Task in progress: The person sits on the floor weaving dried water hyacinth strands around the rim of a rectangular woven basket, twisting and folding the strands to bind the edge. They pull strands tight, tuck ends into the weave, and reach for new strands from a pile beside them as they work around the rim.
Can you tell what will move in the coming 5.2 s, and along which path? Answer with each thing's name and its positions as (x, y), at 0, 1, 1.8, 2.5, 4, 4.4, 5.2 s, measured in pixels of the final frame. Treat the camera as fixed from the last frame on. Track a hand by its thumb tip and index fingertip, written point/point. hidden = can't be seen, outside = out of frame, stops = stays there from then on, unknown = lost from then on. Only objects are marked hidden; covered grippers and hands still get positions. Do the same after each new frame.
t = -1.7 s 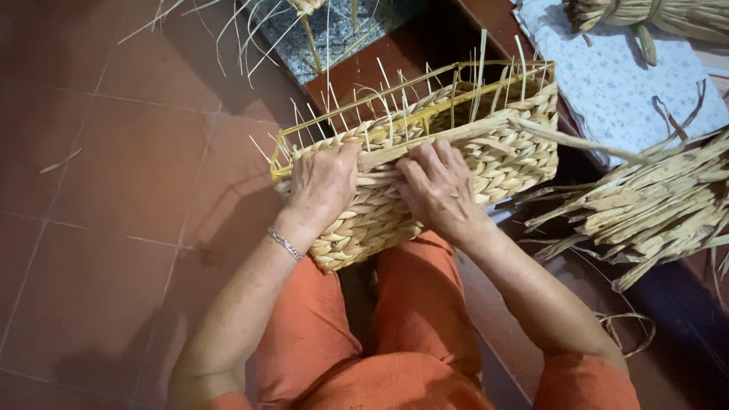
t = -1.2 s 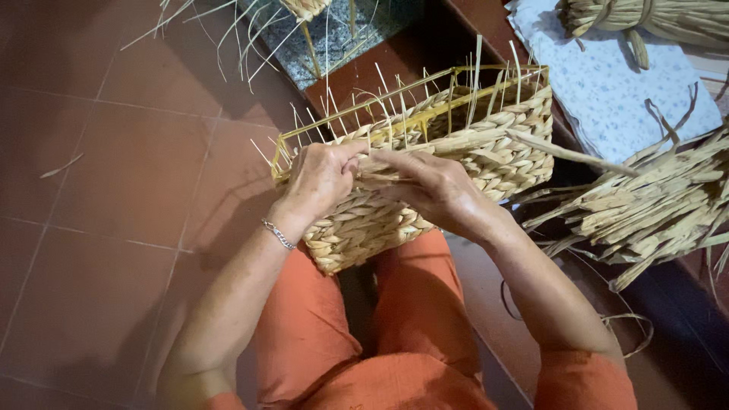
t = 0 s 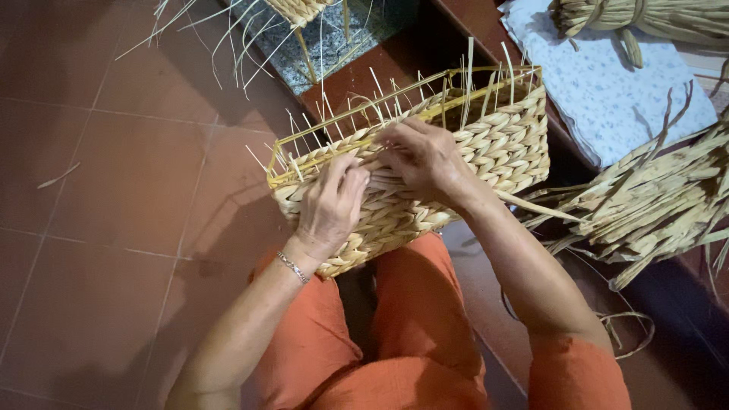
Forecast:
water hyacinth weaving strands: (439, 177) (428, 180) (443, 176) (432, 166) (452, 152) stops
left hand: (371, 176)/(360, 175) (363, 155)/(351, 146) (363, 168)/(385, 152) (387, 170)/(379, 154) (385, 144)/(376, 147) (388, 147)/(377, 147) (388, 138)/(364, 105)
right hand: (378, 157)/(379, 143) (416, 156)/(437, 151) (432, 179)/(432, 168) (421, 151)/(421, 145) (485, 144)/(505, 144) (447, 160)/(473, 137) (425, 168)/(431, 163)

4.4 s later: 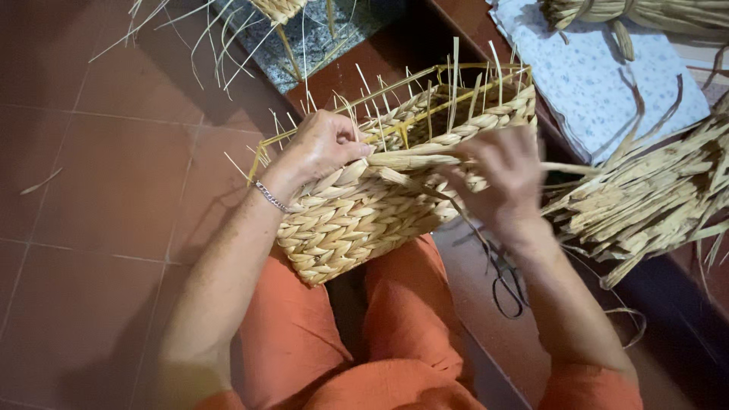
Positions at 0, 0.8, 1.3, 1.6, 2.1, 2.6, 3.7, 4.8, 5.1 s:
rectangular woven basket: (396, 172) (397, 172) (397, 175) (394, 176) (395, 175) (400, 174) (403, 167) (380, 178) (385, 178)
water hyacinth weaving strands: (433, 162) (434, 158) (447, 168) (445, 149) (433, 186) (438, 182) (434, 164) (424, 181) (418, 200)
left hand: (371, 151)/(361, 151) (370, 144)/(341, 111) (359, 165)/(380, 152) (389, 175)/(379, 171) (383, 160)/(378, 162) (377, 171)/(374, 171) (254, 178)/(228, 159) (371, 159)/(371, 139) (374, 159)/(376, 146)
right hand: (432, 165)/(458, 141) (409, 173)/(416, 169) (411, 161)/(404, 152) (393, 155)/(400, 153) (403, 154)/(402, 149) (395, 148)/(407, 148) (486, 127)/(512, 130) (488, 163)/(529, 165) (415, 231)/(428, 219)

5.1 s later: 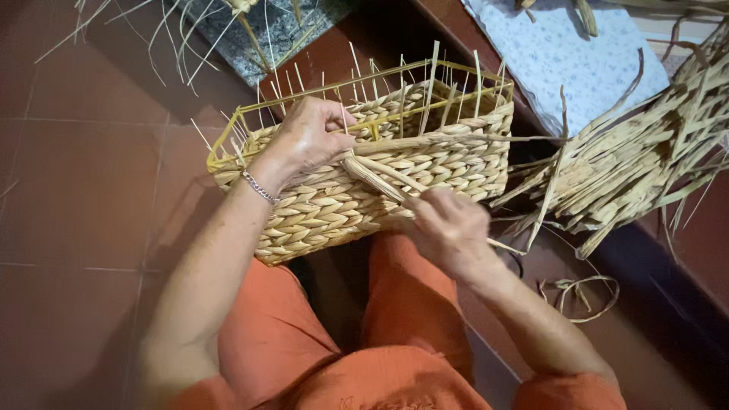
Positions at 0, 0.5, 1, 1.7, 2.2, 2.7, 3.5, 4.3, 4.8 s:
rectangular woven basket: (364, 163) (364, 160) (363, 153) (370, 143) (373, 145) (375, 152) stops
water hyacinth weaving strands: (399, 182) (439, 172) (372, 161) (369, 126) (368, 100) (398, 152) (317, 97) (395, 89) (426, 96)
left hand: (353, 145)/(354, 131) (352, 143)/(357, 123) (352, 139)/(361, 122) (349, 124)/(375, 118) (354, 97)/(353, 101) (342, 95)/(340, 91) (255, 13)/outside (396, 113)/(388, 113) (419, 102)/(422, 106)
right hand: (398, 213)/(411, 200) (534, 162)/(538, 166) (370, 158)/(360, 140) (368, 140)/(365, 123) (378, 142)/(369, 114) (383, 154)/(367, 132) (373, 170)/(375, 141) (377, 152)/(386, 134) (394, 173)/(395, 158)

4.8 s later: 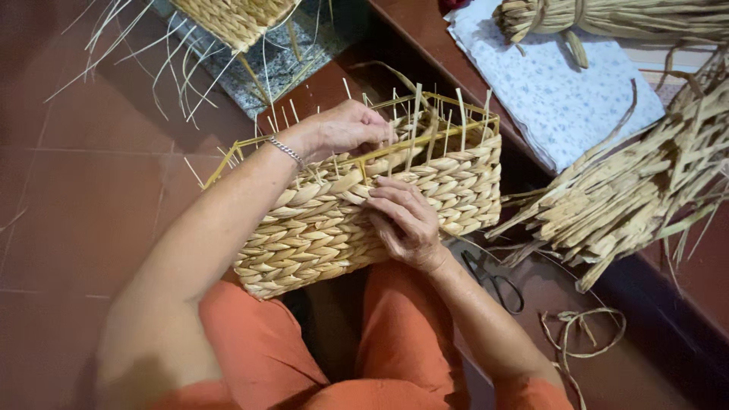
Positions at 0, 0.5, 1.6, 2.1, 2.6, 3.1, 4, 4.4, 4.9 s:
rectangular woven basket: (360, 194) (359, 202) (355, 201) (349, 204) (347, 205) (348, 192) (339, 188) stops
water hyacinth weaving strands: (404, 137) (397, 179) (409, 203) (433, 246) (439, 186) (414, 188) (431, 193) (449, 204) (407, 229)
left hand: (399, 142)/(403, 145) (400, 132)/(405, 138) (338, 199)/(358, 189) (293, 232)/(300, 209) (226, 237)/(211, 223) (214, 202)/(202, 188) (356, 159)/(373, 153) (332, 210)/(375, 169) (367, 196)/(358, 179)
right hand: (375, 213)/(373, 200) (393, 157)/(398, 149) (436, 222)/(427, 213) (489, 291)/(479, 275) (503, 194)/(530, 157) (483, 193)/(497, 198) (369, 221)/(379, 211) (372, 194)/(367, 185) (382, 186)/(392, 174)

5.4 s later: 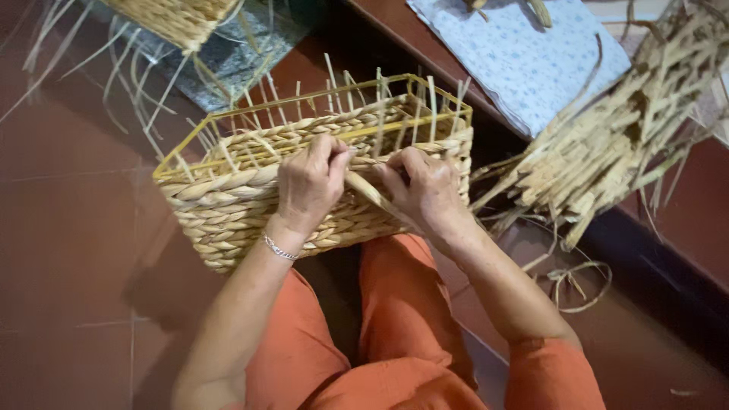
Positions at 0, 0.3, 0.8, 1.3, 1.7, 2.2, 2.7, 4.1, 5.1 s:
rectangular woven basket: (319, 171) (302, 184) (328, 188) (340, 191) (331, 176) (326, 167) stops
water hyacinth weaving strands: (382, 196) (380, 224) (396, 251) (409, 257) (404, 224) (391, 204) (385, 187) (451, 159) (430, 178)
single dried hyacinth strand: hidden hidden hidden (532, 199) (547, 174) (487, 144) (471, 150) (491, 157) (459, 167)
left hand: (348, 151)/(340, 151) (330, 182)/(330, 180) (337, 176)/(333, 177) (339, 183)/(341, 178) (348, 178)/(345, 174) (341, 184)/(344, 179) (349, 146)/(344, 141) (378, 191)/(373, 173) (365, 145)/(361, 152)
right hand: (383, 171)/(398, 170) (417, 227)/(426, 224) (506, 263)/(508, 248) (494, 222)/(492, 203) (469, 197)/(481, 187) (359, 168)/(371, 159) (370, 167)/(380, 157) (394, 148)/(411, 150) (400, 160)/(430, 172)

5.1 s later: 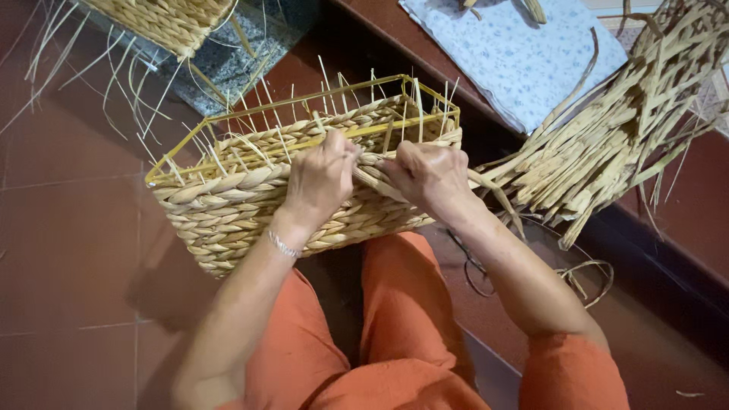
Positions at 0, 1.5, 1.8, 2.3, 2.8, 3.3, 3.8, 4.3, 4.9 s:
water hyacinth weaving strands: (416, 180) (475, 160) (421, 167) (435, 161) (427, 184) (458, 175) (488, 178) (492, 162) (460, 162)
single dried hyacinth strand: (444, 169) (505, 157) hidden hidden hidden (477, 158) (532, 165) (540, 170) hidden
left hand: (350, 148)/(346, 155) (369, 178)/(386, 141) (380, 156)/(381, 167) (377, 167)/(381, 163) (380, 138)/(374, 140) (383, 138)/(377, 134) (382, 145)/(394, 118) (384, 161)/(407, 136) (404, 144)/(401, 136)
right hand: (384, 163)/(414, 174) (437, 173)/(428, 165) (407, 123)/(397, 134) (397, 155)/(423, 136) (414, 153)/(432, 158) (528, 150)/(533, 156) (570, 135)/(574, 136) (460, 160)/(472, 160) (451, 132)/(457, 128)

